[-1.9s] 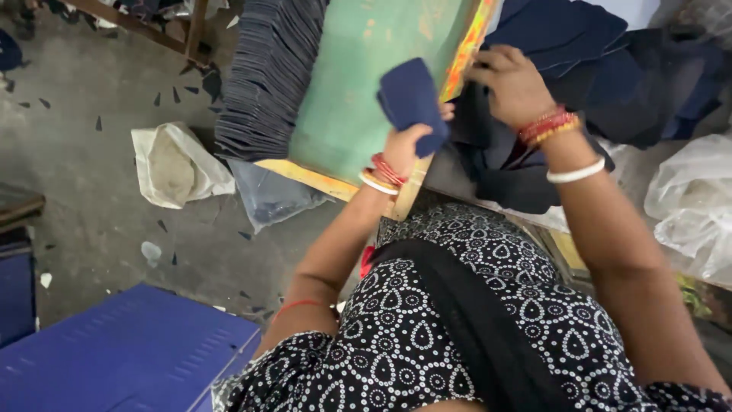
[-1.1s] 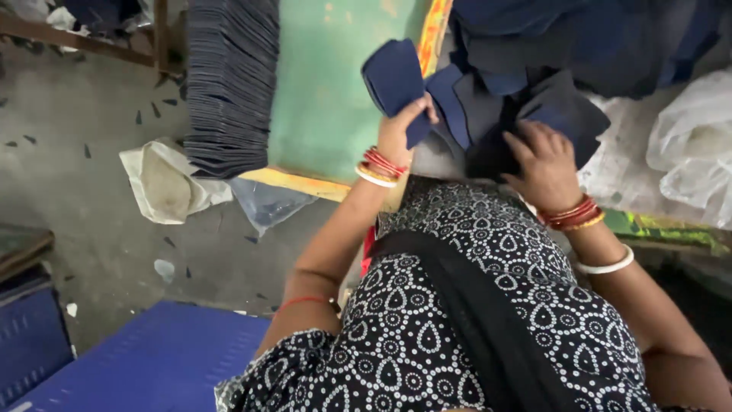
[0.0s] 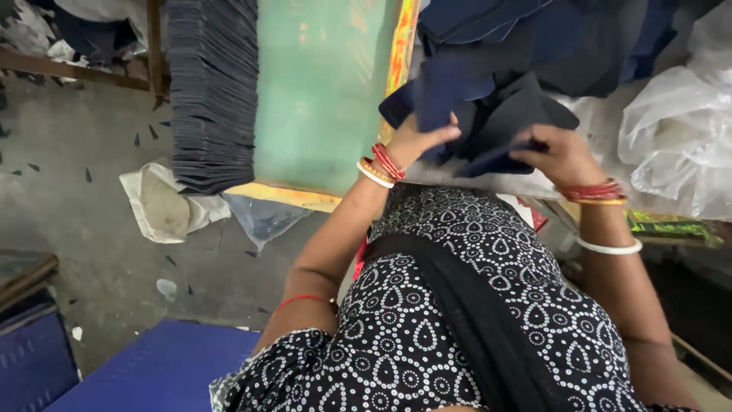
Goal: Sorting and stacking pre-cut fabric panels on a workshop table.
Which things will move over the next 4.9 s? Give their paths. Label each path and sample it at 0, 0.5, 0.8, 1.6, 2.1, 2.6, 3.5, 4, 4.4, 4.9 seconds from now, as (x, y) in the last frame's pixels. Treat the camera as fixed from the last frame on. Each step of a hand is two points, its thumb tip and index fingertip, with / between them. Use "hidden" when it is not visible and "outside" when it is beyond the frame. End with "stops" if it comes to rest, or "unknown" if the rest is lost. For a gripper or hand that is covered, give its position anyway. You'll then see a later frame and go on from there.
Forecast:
thick stack of navy fabric panels: (438, 94) (440, 91) (488, 105) (446, 111) (437, 113) (445, 113) (425, 115) (371, 107) (381, 112) (428, 105)
navy fabric panel: hidden hidden hidden (510, 144) (516, 136) (513, 146) (503, 110) hidden hidden hidden
navy fabric panel: hidden hidden hidden hidden hidden hidden hidden hidden (512, 83) (475, 78)
left hand: (449, 127)/(449, 115) (456, 129)/(443, 85) (485, 136)/(475, 65) (454, 131)/(475, 111) (450, 128)/(464, 116) (459, 139)/(465, 126) (434, 128)/(449, 122) (390, 130)/(401, 107) (397, 129)/(407, 112) (450, 123)/(439, 103)
right hand: (516, 149)/(527, 132) (503, 147)/(530, 115) (526, 121)/(545, 118) (520, 141)/(533, 116) (534, 122)/(541, 115) (526, 166)/(544, 140) (520, 114)/(526, 98) (466, 58)/(454, 10) (539, 117)/(493, 108) (480, 119)/(484, 80)

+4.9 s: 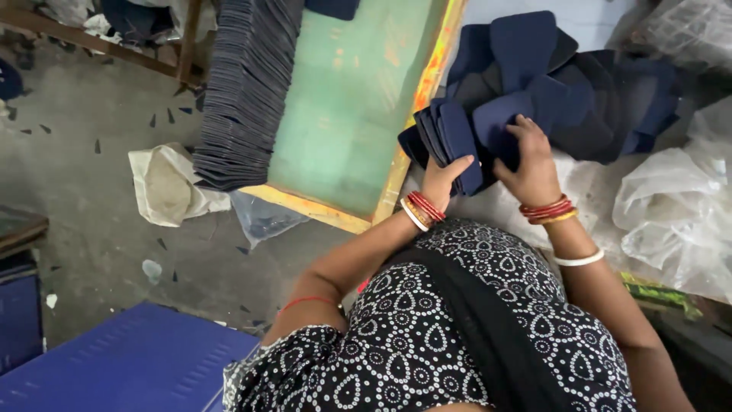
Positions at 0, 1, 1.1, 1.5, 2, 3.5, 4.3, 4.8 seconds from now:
thick stack of navy fabric panels: (451, 140) (443, 142) (439, 143) (443, 140) (396, 126) (402, 126) (404, 119) (411, 105)
navy fabric panel: (547, 103) (547, 103) (547, 103) (547, 103) (527, 112) hidden hidden hidden
black-backed fabric panel: (563, 48) (563, 48) (563, 48) (563, 48) (563, 48) (524, 53) (524, 34) (409, 108)
left hand: (470, 160)/(461, 140) (466, 157)/(444, 136) (465, 158)/(445, 140) (458, 169)/(460, 170) (412, 152)/(417, 128) (408, 135)/(400, 119) (418, 136)/(393, 113) (446, 140)/(418, 113)
right hand: (499, 162)/(509, 127) (476, 162)/(507, 126) (482, 161)/(504, 131) (462, 166)/(453, 159) (542, 141)/(553, 129) (529, 95)/(515, 53) (546, 39)/(559, 9) (443, 98)/(435, 65)

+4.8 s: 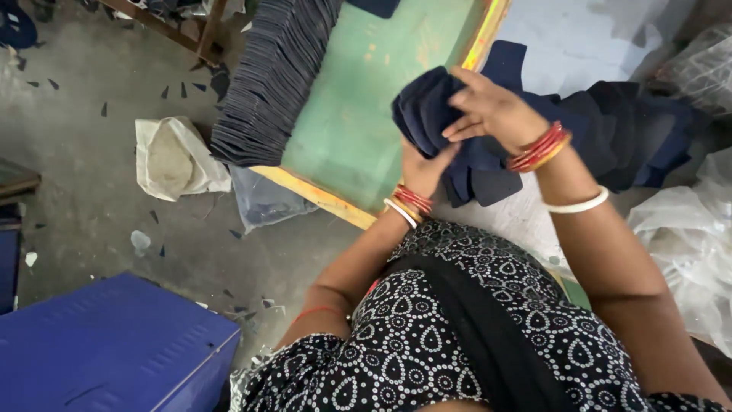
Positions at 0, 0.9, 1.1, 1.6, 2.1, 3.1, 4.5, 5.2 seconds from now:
thick stack of navy fabric panels: (429, 110) (422, 115) (401, 114) (411, 120) (440, 123) (439, 126) (399, 113) (447, 128)
black-backed fabric panel: (494, 183) (494, 183) (494, 183) (494, 183) (494, 183) hidden (513, 145) (457, 130)
left hand: (460, 148)/(434, 119) (432, 135)/(407, 112) (411, 130)/(392, 112) (421, 134)/(397, 116) (451, 144)/(429, 122) (449, 143)/(428, 114) (403, 135)/(380, 114) (455, 164)/(427, 124)
right hand: (462, 105)/(456, 71) (479, 136)/(481, 120) (542, 128)/(560, 88) (499, 120)/(535, 106) (462, 140)/(489, 105) (486, 120)/(513, 87) (532, 153)/(535, 144) (458, 159)/(499, 110)

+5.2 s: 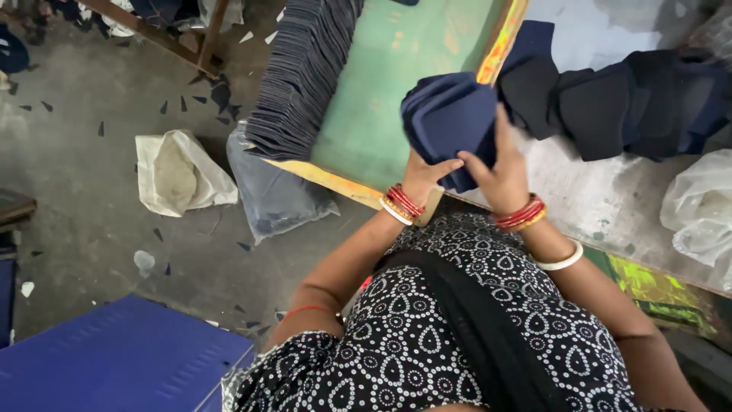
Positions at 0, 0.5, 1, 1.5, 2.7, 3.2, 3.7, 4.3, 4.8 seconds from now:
thick stack of navy fabric panels: (451, 124) (399, 111) (467, 122) (463, 126) (458, 126) (501, 132) (492, 152) (486, 153) (477, 162)
navy fabric panel: (485, 141) (489, 137) (486, 122) hidden hidden hidden hidden hidden hidden
black-backed fabric panel: (595, 114) (595, 114) (595, 114) (595, 114) (514, 102) hidden hidden hidden hidden
left hand: (460, 160)/(430, 120) (410, 131)/(393, 110) (466, 157)/(449, 123) (466, 150)/(456, 124) (462, 147)/(429, 120) (459, 161)/(429, 95) (479, 184)/(482, 115) (487, 181)/(471, 109) (470, 191)/(455, 127)
right hand: (462, 155)/(503, 103) (483, 156)/(524, 110) (482, 131)/(521, 78) (508, 133)/(530, 102) (507, 136)/(534, 96) (503, 176)/(553, 96) (509, 186)/(511, 131) (496, 184)/(508, 124) (498, 198)/(500, 136)

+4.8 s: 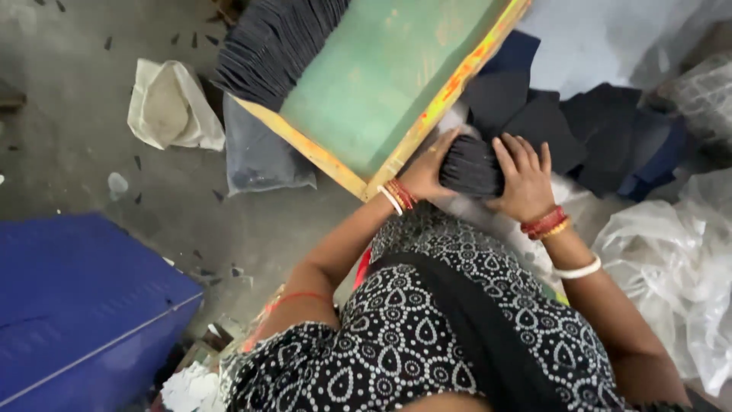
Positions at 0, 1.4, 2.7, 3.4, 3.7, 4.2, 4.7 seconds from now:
thick stack of navy fabric panels: (472, 167) (487, 180) outside outside outside stops
left hand: (459, 195)/(457, 128) (469, 187)/(494, 147) (336, 152)/(339, 142) (392, 138)/(399, 121) (388, 132)/(395, 113) (410, 68)/(406, 29) (468, 190)/(474, 170)
right hand: (484, 207)/(499, 146) (493, 205)/(516, 151) outside outside (418, 16)/outside (566, 147)/(573, 130) (542, 182)/(552, 177)

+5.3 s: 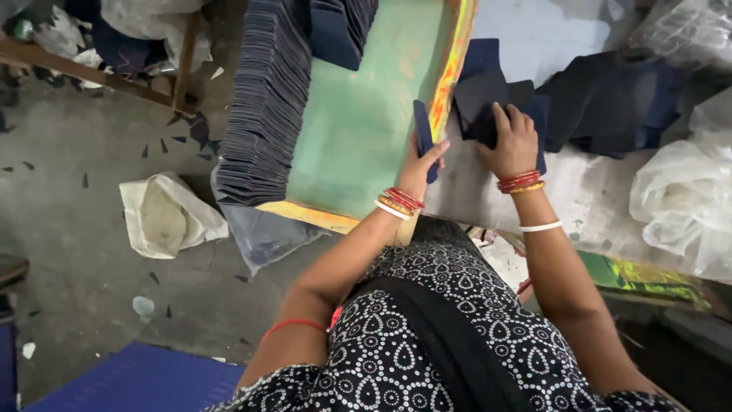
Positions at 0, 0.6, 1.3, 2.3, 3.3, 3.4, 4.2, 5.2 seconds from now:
small bunch of navy fabric panels: (426, 137) (428, 141) (430, 143) (431, 138) (419, 145) (406, 141) (420, 141) (393, 99)
navy fabric panel: (528, 120) (506, 122) hidden hidden hidden hidden hidden hidden
navy fabric panel: (480, 57) (480, 57) (480, 57) (480, 57) (469, 83) (481, 69) hidden hidden
left hand: (443, 143)/(433, 134) (444, 168)/(449, 152) (445, 172)/(450, 165) (452, 159)/(456, 160) (443, 163)/(444, 152) (430, 156)/(431, 148) (441, 169)/(440, 167) (409, 121)/(415, 117)
right hand: (482, 137)/(497, 103) (498, 147)/(535, 120) (491, 114)/(512, 74) (493, 164)/(494, 123) (468, 95)/(508, 57) (487, 87)/(504, 76) (459, 120)/(461, 88) (492, 109)/(486, 94)

